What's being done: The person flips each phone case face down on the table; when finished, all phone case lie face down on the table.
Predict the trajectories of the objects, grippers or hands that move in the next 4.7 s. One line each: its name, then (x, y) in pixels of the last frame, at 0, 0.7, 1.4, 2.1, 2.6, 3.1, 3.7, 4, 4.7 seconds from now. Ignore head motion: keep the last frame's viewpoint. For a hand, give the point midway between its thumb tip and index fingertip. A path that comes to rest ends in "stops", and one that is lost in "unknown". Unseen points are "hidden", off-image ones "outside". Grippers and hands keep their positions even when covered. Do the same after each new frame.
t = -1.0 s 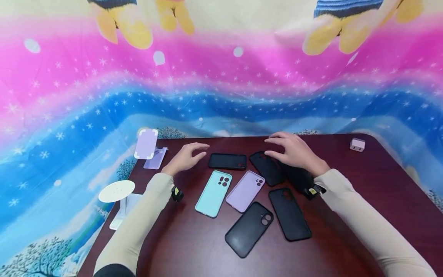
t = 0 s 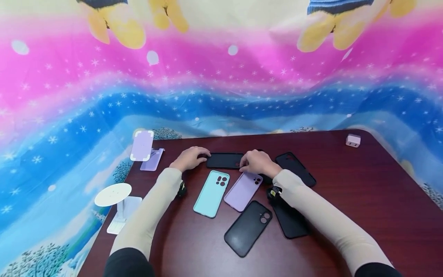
black phone case: (225, 161) (230, 144) (253, 164) (258, 166) (261, 163) (258, 163) (254, 163) (252, 162) (220, 149)
left hand: (210, 158) (212, 153) (247, 192) (252, 193) (257, 193) (259, 181) (255, 173) (249, 172) (217, 156)
right hand: (242, 170) (251, 143) (264, 142) (263, 148) (260, 147) (258, 146) (262, 145) (263, 141) (230, 133)

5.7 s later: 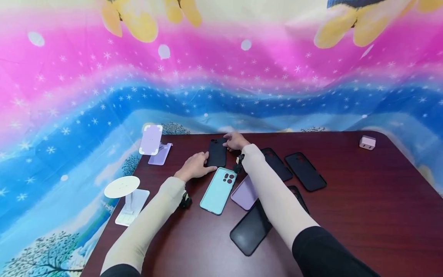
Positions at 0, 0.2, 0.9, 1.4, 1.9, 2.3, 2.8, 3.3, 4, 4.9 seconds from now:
mint green phone case: (218, 191) (218, 191) (219, 189) (219, 189) (228, 173) (258, 162) (283, 165) (286, 164) (287, 166) (275, 169)
left hand: (215, 159) (212, 159) (212, 211) (206, 210) (216, 197) (247, 190) (271, 191) (275, 192) (276, 195) (277, 183)
right hand: (226, 139) (223, 139) (237, 178) (237, 178) (246, 160) (271, 140) (292, 141) (288, 142) (285, 145) (280, 148)

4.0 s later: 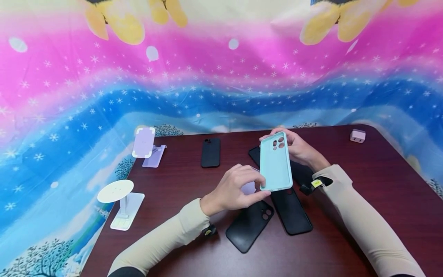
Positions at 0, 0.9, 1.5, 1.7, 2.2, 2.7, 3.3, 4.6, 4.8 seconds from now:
mint green phone case: (276, 162) (264, 166) (258, 166) (252, 169) (220, 179) (205, 192) (206, 191) stops
left hand: (268, 192) (268, 180) (255, 179) (247, 181) (218, 189) (203, 203) (203, 207) (230, 201) (232, 203)
right hand: (275, 142) (271, 145) (272, 142) (265, 144) (232, 156) (216, 171) (219, 173) (270, 180) (266, 181)

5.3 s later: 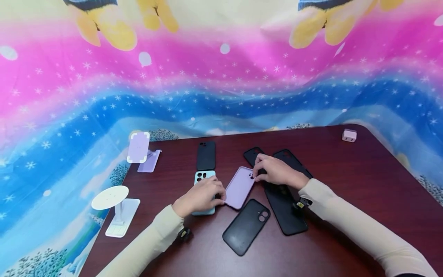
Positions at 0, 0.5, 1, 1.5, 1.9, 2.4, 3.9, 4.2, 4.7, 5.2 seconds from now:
lilac phone case: (240, 188) (244, 170) (257, 164) (266, 166) (267, 166) (266, 164) (235, 156) (230, 157) (229, 157) (224, 155)
left hand: (226, 203) (233, 192) (250, 187) (260, 190) (260, 190) (262, 190) (235, 165) (232, 166) (232, 166) (227, 165)
right hand: (257, 180) (259, 151) (267, 140) (272, 142) (270, 143) (265, 145) (246, 137) (238, 141) (235, 144) (233, 143)

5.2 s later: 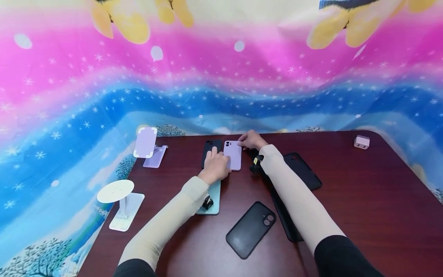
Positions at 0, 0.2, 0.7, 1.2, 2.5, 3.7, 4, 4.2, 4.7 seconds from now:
black phone case: (251, 229) (251, 229) (251, 229) (251, 229) (261, 187) (266, 155) (271, 155) stops
left hand: (234, 165) (233, 166) (241, 181) (230, 242) (245, 212) (257, 183) (260, 182) (262, 183) (266, 171)
right hand: (241, 143) (239, 143) (243, 143) (275, 214) (280, 168) (280, 135) (278, 136) (275, 137) (272, 139)

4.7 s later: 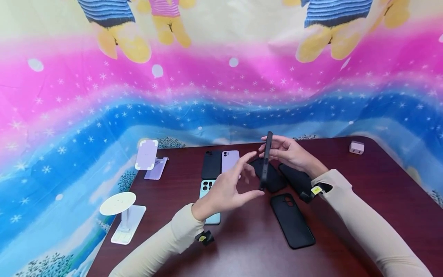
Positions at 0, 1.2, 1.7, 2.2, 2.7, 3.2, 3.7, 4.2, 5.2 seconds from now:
black phone case: (266, 161) (258, 166) (244, 188) (239, 202) (236, 202) (231, 196) stops
black phone case: (271, 176) (271, 176) (271, 176) (271, 176) (271, 176) (271, 176) (264, 175) (260, 174) (270, 187)
left hand: (263, 176) (254, 178) (243, 195) (238, 211) (237, 216) (247, 214) (273, 194) (263, 194) (262, 215)
right hand: (268, 145) (269, 143) (253, 167) (245, 183) (243, 185) (253, 173) (267, 158) (269, 160) (288, 164)

